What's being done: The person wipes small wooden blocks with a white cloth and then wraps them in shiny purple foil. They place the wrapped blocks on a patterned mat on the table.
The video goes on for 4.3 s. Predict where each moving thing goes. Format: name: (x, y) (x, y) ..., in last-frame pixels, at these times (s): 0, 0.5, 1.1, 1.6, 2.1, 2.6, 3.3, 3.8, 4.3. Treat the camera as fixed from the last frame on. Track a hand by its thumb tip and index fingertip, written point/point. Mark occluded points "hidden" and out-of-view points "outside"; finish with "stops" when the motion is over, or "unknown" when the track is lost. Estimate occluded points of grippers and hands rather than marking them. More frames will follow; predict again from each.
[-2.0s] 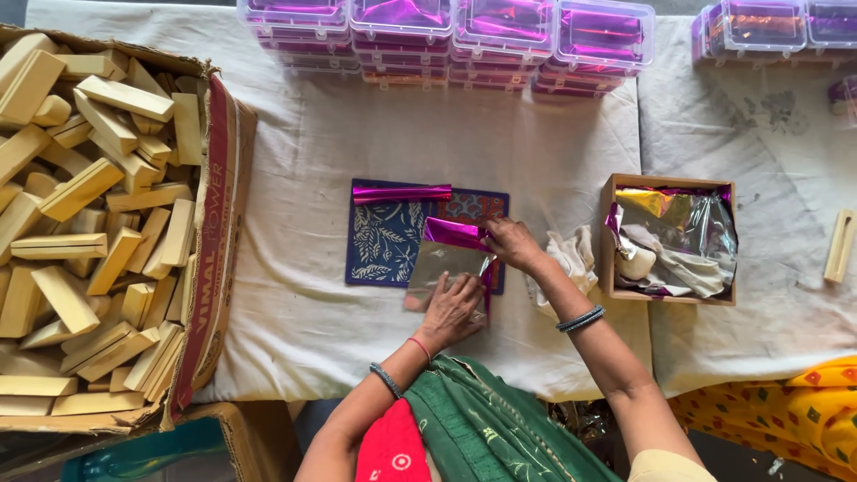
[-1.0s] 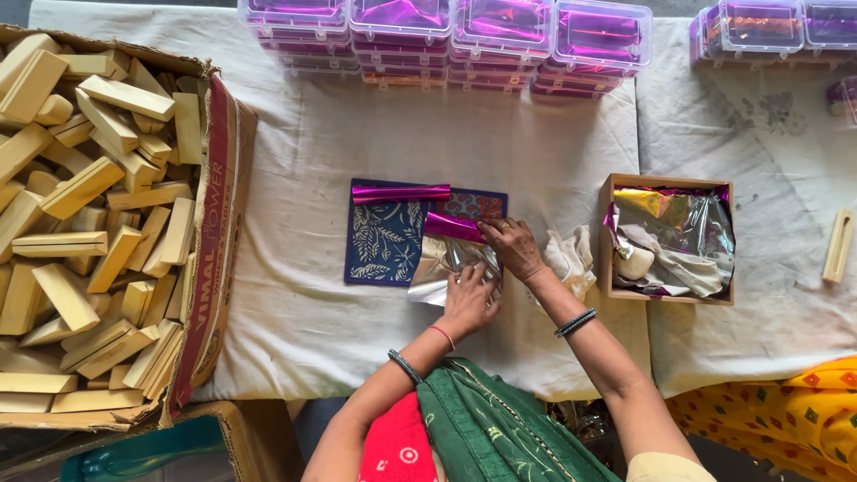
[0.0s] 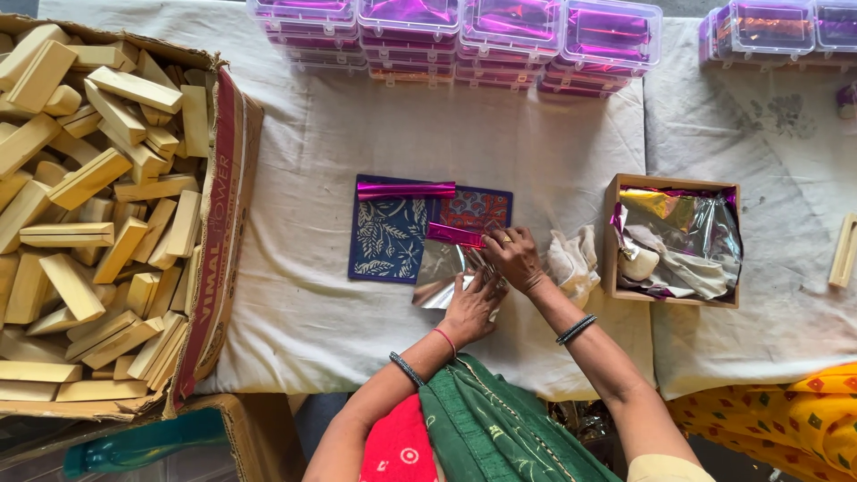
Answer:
purple and silver foil sheet: (454, 262) (454, 263) (453, 264) (454, 265) (455, 258) (462, 243) stops
left hand: (494, 327)/(504, 287) (493, 327)/(503, 286) (492, 329)/(502, 287) (490, 324)/(502, 287) (490, 331)/(501, 290) (498, 334)/(506, 292) (456, 230)/(458, 219) (460, 246)/(463, 235) (439, 225)/(444, 217)
right hand: (483, 251)/(484, 235) (481, 252)/(482, 236) (480, 257)/(481, 246) (476, 258)/(480, 251) (476, 257)/(480, 237) (479, 236)/(480, 216) (481, 231)/(484, 213) (481, 232)/(482, 213) (483, 239)/(480, 217)

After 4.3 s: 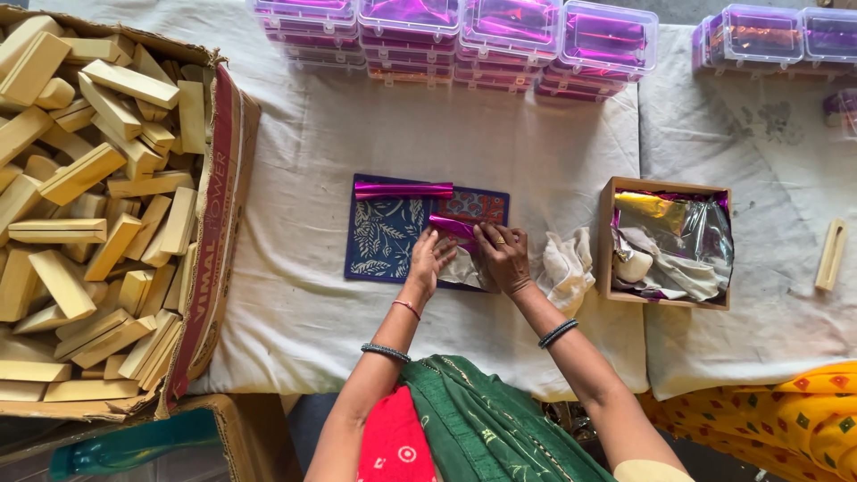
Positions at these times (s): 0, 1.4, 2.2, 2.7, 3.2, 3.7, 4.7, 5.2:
purple and silver foil sheet: (462, 248) (460, 252) (457, 250) (460, 249) (458, 249) (455, 248) (451, 256) (450, 263)
left hand: (434, 232)/(439, 224) (463, 318)/(469, 282) stops
right hand: (479, 247)/(476, 226) (496, 238)/(496, 220) (481, 254)/(484, 226) (503, 255)/(504, 236) (471, 246)/(472, 224) (470, 246)/(471, 229) (473, 266)/(464, 247) (466, 274)/(461, 265)

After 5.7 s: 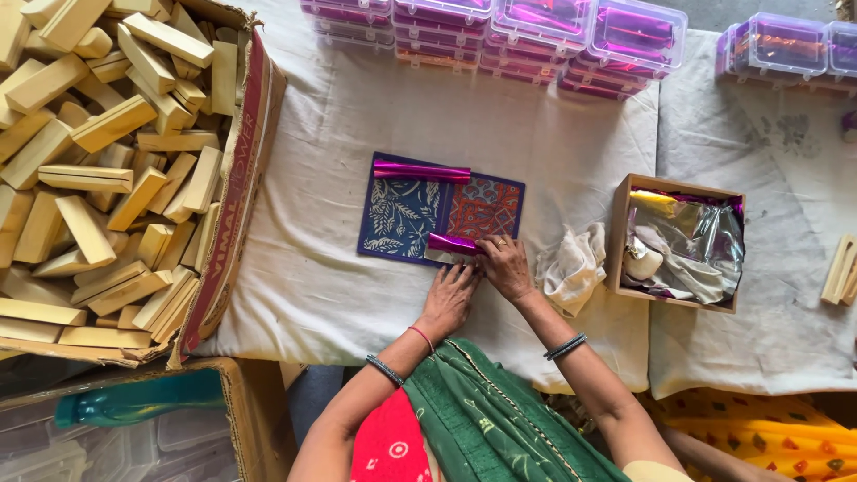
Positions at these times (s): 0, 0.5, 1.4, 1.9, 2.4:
purple and silver foil sheet: (463, 249) (460, 244) (474, 258) (470, 258) (475, 222)
left hand: (467, 305)/(480, 270) (468, 283)/(469, 271) (447, 264)/(452, 244) (443, 262)/(451, 245) (436, 236)/(428, 214)
right hand: (478, 257)/(477, 242) (477, 253)/(474, 239) (484, 276)/(479, 261) (480, 270)/(482, 250) (493, 238)/(498, 223)

